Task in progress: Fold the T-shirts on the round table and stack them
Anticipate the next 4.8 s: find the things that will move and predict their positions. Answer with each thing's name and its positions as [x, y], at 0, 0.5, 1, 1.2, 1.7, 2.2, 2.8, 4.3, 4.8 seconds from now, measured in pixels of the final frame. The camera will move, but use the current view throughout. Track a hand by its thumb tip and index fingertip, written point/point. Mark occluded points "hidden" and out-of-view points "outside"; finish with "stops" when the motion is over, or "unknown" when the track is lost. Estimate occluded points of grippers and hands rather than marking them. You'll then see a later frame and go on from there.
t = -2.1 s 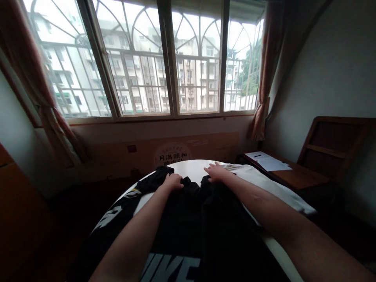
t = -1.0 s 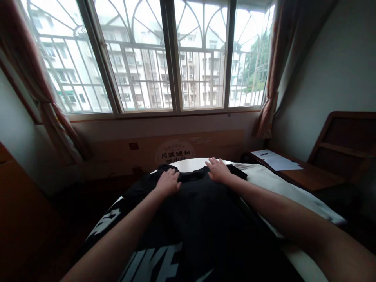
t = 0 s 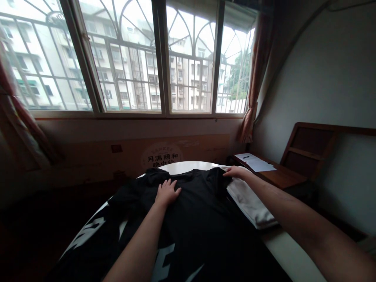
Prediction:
black Nike T-shirt: [197, 229] [195, 228] [197, 227] [196, 229] [192, 229] [190, 229] [187, 230] [182, 227] [184, 225]
left hand: [180, 188]/[176, 180] [179, 188]/[175, 181] [179, 189]/[175, 182] [179, 189]/[175, 182] [180, 189]/[176, 182] [179, 189]/[176, 182] [175, 188]/[171, 184] [152, 175]/[155, 176] unknown
right hand: [223, 176]/[226, 176] [222, 161]/[224, 160] [232, 170]/[232, 169] [229, 166]/[228, 160] [232, 186]/[229, 177] [194, 178]/[190, 173] [175, 179]/[175, 174] [177, 171]/[171, 166] [150, 187]/[145, 179]

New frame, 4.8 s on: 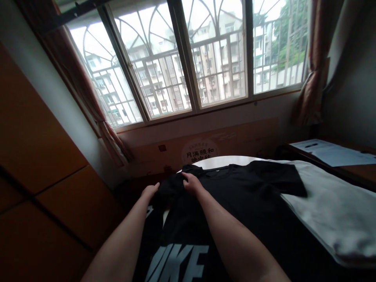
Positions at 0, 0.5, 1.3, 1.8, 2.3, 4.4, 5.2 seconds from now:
right hand: [184, 181]/[180, 173] [182, 191]/[180, 177] [183, 181]/[182, 170] [189, 171]/[184, 173] [198, 168]/[186, 170] [198, 168]/[196, 170] [216, 169]/[212, 168]

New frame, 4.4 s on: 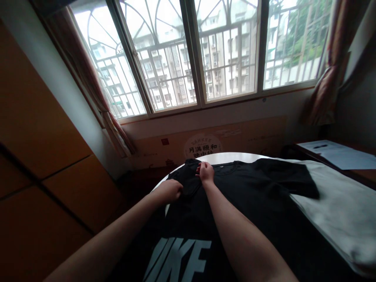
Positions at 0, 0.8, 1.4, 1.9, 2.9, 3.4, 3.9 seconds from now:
black Nike T-shirt: [223, 215] [221, 215] [223, 215] [218, 216] [229, 223] [230, 219] [237, 217]
left hand: [178, 194]/[184, 195] [195, 176]/[196, 175] [201, 173]/[200, 165] [200, 166]/[198, 160] [201, 178]/[196, 171] [201, 177]/[196, 170] [218, 168]/[214, 160]
right hand: [201, 162]/[200, 164] [220, 164]/[216, 163] [221, 162]/[216, 162] [224, 163]/[218, 163] [217, 147]/[216, 135] [304, 164]/[301, 155] [297, 170]/[294, 158]

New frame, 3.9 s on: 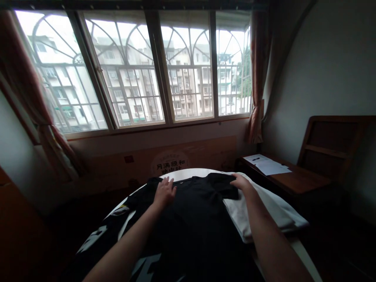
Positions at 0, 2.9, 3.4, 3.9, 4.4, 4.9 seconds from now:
left hand: [177, 188]/[175, 180] [192, 192]/[187, 188] [193, 187]/[191, 183] [206, 176]/[202, 177] [209, 175]/[208, 175] [214, 185]/[210, 181]
right hand: [232, 183]/[231, 174] [215, 207]/[208, 195] [219, 201]/[216, 200] [220, 198]/[215, 196] [218, 195]/[220, 197] [222, 199]/[220, 198]

